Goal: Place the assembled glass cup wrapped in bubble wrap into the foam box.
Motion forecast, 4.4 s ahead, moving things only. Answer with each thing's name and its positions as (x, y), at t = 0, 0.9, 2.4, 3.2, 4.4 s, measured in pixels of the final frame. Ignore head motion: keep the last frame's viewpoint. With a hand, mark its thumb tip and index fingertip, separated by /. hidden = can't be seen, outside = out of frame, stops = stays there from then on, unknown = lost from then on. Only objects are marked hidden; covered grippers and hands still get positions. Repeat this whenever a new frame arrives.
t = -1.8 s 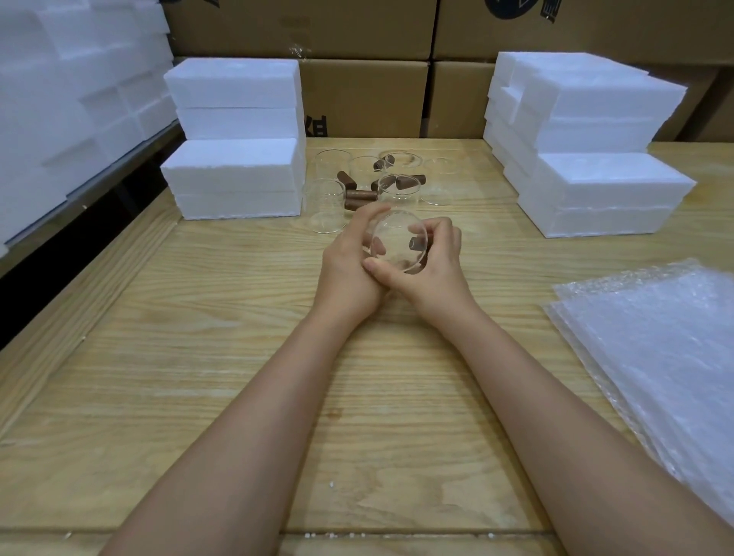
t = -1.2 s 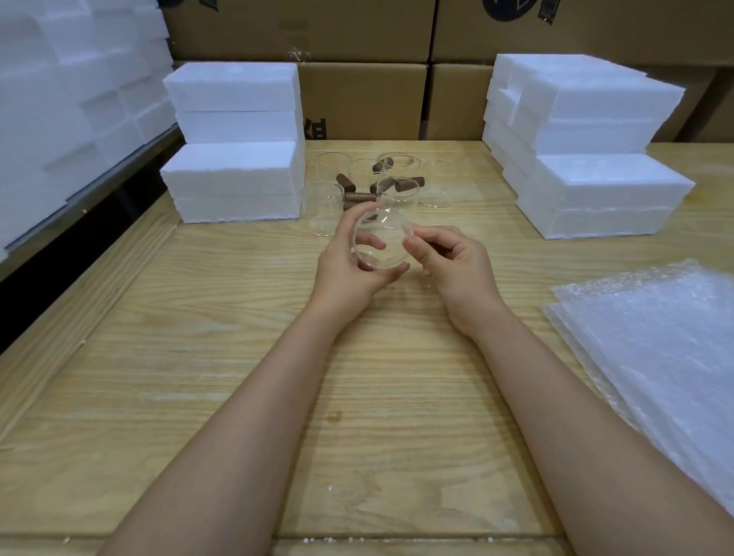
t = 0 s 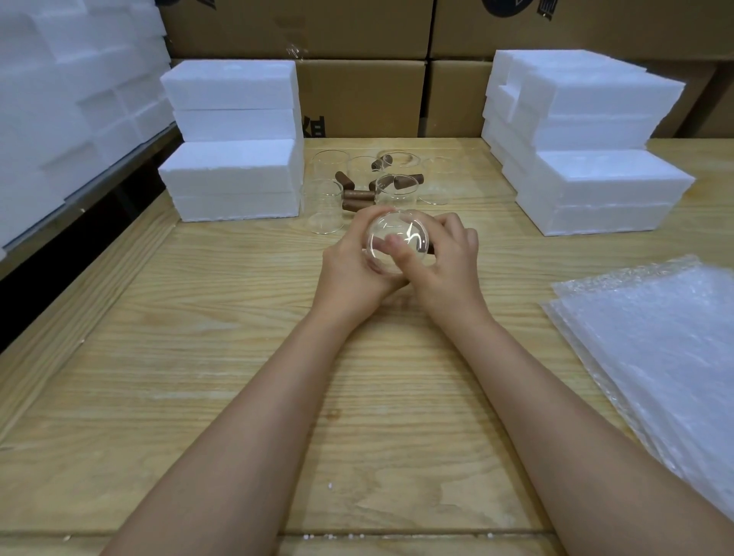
glass cup with wooden handle: (397, 242) (397, 241) (382, 240) (384, 226) (398, 213)
left hand: (411, 270)/(398, 210) (407, 267)/(398, 211) (374, 216)/(393, 227) (352, 206)/(377, 214) (388, 230)/(375, 191)
right hand: (384, 233)/(396, 212) (362, 253)/(401, 217) (438, 216)/(430, 215) (370, 237)/(412, 222) (417, 216)/(418, 216)

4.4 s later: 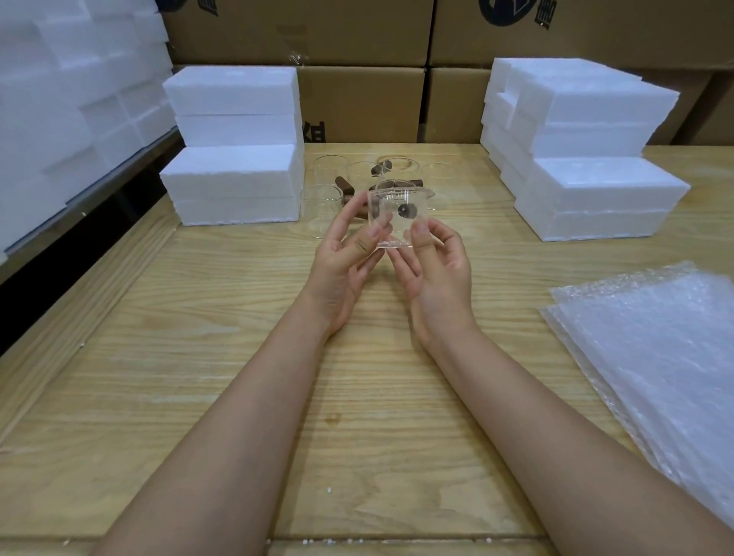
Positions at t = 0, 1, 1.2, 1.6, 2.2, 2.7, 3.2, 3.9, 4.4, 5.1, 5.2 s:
glass cup with wooden handle: (398, 218) (398, 216) (402, 212) (394, 213) (407, 217) (401, 220) (396, 222) (376, 228) (391, 241) (398, 248) (395, 245)
left hand: (387, 235)/(374, 196) (397, 252)/(374, 229) (387, 234)/(375, 221) (399, 230)/(384, 211) (397, 243)/(382, 215) (378, 223)/(395, 225) (387, 231)/(380, 220) (387, 227)/(384, 232) (413, 254)/(392, 235) (419, 253)/(396, 237) (405, 241)/(404, 241)
right hand: (416, 221)/(417, 221) (396, 228)/(418, 220) (424, 216)/(415, 218) (426, 216)/(396, 218) (424, 214)/(413, 216) (432, 213)/(397, 214) (421, 215)/(415, 201) (479, 217)/(449, 209) (446, 215)/(438, 234) (444, 212)/(448, 236) (428, 213)/(445, 233)

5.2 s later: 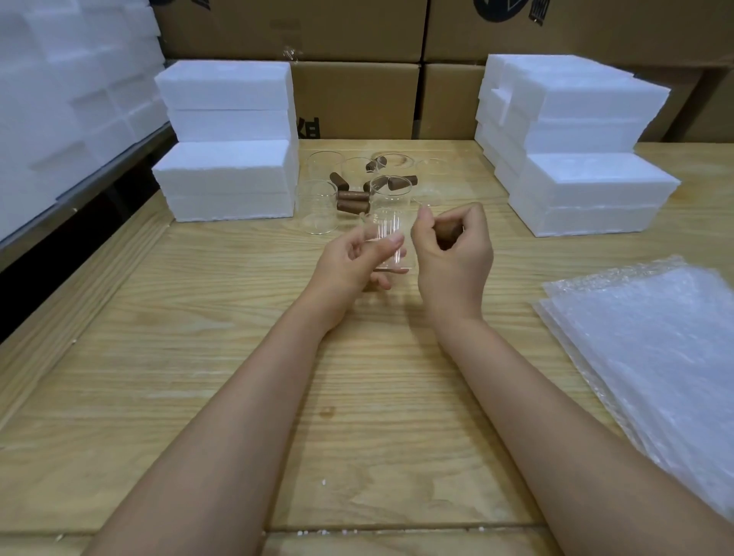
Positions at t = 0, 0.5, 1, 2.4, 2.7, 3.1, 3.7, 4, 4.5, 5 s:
glass cup with wooden handle: (390, 241) (370, 247) (380, 236) (395, 236) (397, 236) (387, 237) (392, 233) (394, 231) (383, 234) (392, 236)
left hand: (399, 236)/(399, 236) (350, 203)/(378, 228) (372, 208)/(372, 220) (416, 267)/(375, 206) (422, 265)/(376, 206) (412, 261)/(369, 215) (418, 261)/(372, 207) (425, 261)/(379, 206) (418, 262)/(363, 216) (423, 268)/(373, 212)
right hand: (422, 208)/(439, 228) (385, 229)/(383, 218) (437, 206)/(403, 218) (457, 216)/(430, 239) (457, 204)/(436, 237) (426, 207)/(428, 229) (437, 207)/(422, 225) (441, 207)/(425, 228) (432, 206)/(416, 220) (435, 213)/(433, 217)

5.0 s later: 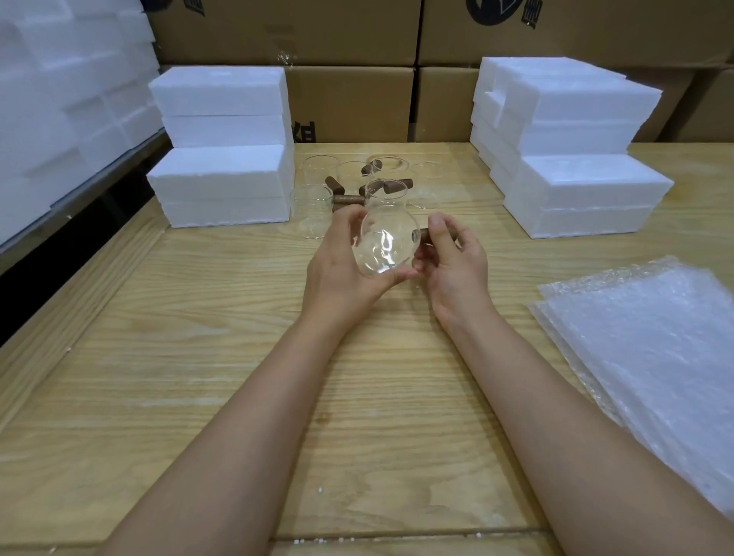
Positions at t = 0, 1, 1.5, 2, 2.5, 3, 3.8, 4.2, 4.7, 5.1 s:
glass cup with wooden handle: (388, 240) (387, 259) (387, 262) (392, 270) (399, 287) (404, 292) stops
bubble wrap bag: (654, 360) (654, 360) (645, 354) (669, 280) (455, 262) (469, 263) (400, 224) (409, 217) (419, 229) (414, 225)
left hand: (419, 272)/(368, 216) (414, 280)/(367, 244) (415, 284)/(370, 248) (420, 293)/(388, 247) (433, 307)/(404, 263) (432, 326)/(414, 233) (373, 241)/(354, 212) (339, 251)/(371, 238) (357, 235)/(361, 200) (369, 241)/(353, 194)
right hand: (430, 216)/(428, 220) (443, 217)/(461, 212) (588, 297)/(601, 310) (619, 164)/(651, 202) (460, 238)/(453, 232) (482, 244)/(475, 244) (426, 236)/(441, 238) (449, 216)/(448, 213) (464, 247)/(477, 286) (459, 294)/(451, 297)

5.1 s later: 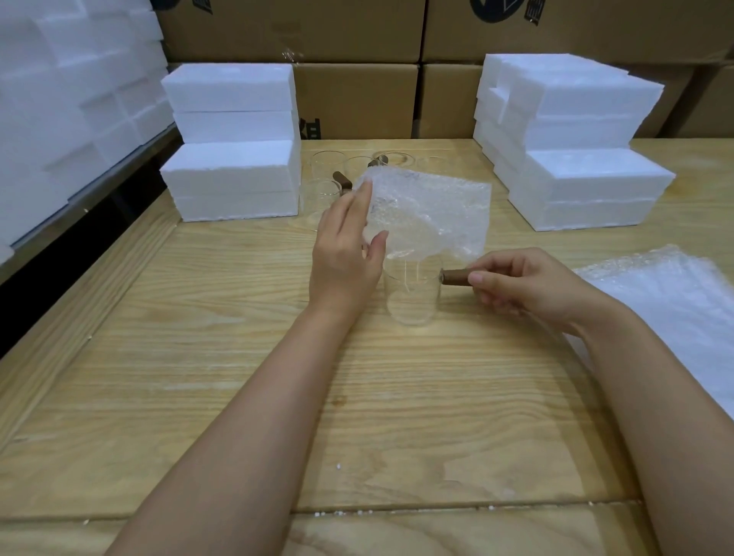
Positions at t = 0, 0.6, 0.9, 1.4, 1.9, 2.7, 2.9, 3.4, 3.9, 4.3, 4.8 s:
glass cup with wooden handle: (413, 287) (416, 226) (412, 229) (431, 232) (428, 228) (402, 226) (399, 229) (380, 217) (397, 232) (416, 241) (418, 254)
bubble wrap bag: (427, 213) (426, 214) (420, 216) (447, 245) (448, 246) (434, 235) (434, 240) (420, 201) (450, 202) (465, 184) (452, 192)
left hand: (379, 232)/(364, 186) (385, 247)/(371, 185) (383, 238)/(386, 180) (451, 216)/(455, 190) (408, 239)/(380, 190) (442, 218)/(414, 198) (441, 221)/(420, 204) (371, 191)/(385, 188) (402, 207)/(409, 203) (433, 213)/(428, 216) (411, 217)/(418, 234)
right hand: (468, 281)/(459, 286) (470, 231)/(471, 216) (459, 237)/(461, 224) (475, 232)/(471, 232) (482, 228)/(482, 219) (432, 266)/(424, 262) (439, 265)/(447, 253) (505, 238)/(448, 224) (534, 184)/(526, 186) (454, 222)/(459, 223) (464, 219)/(472, 219)

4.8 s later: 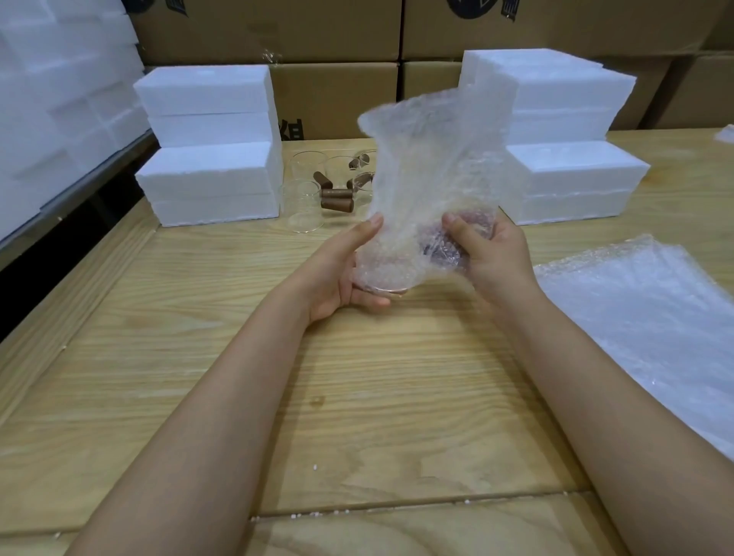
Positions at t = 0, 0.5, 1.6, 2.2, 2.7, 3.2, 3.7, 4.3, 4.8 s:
glass cup with wooden handle: (396, 252) (399, 271) (406, 262) (420, 268) (414, 267) (406, 258) (428, 257) (393, 228) (337, 243)
bubble wrap bag: (427, 189) (400, 227) (408, 260) (420, 263) (414, 263) (406, 255) (429, 254) (397, 228) (340, 241)
left hand: (386, 215)/(397, 232) (403, 235)/(414, 243) (386, 259)/(408, 226) (421, 252)/(429, 234) (402, 263)/(422, 231) (393, 260)/(408, 226) (430, 284)/(423, 213) (382, 226)/(383, 238) (334, 254)/(329, 205)
right hand: (440, 216)/(448, 216) (414, 240)/(422, 233) (397, 233)/(392, 238) (423, 256)/(413, 238) (409, 246)/(406, 228) (405, 261)/(394, 215) (418, 246)/(435, 216) (439, 217)/(437, 217) (382, 236)/(377, 232)

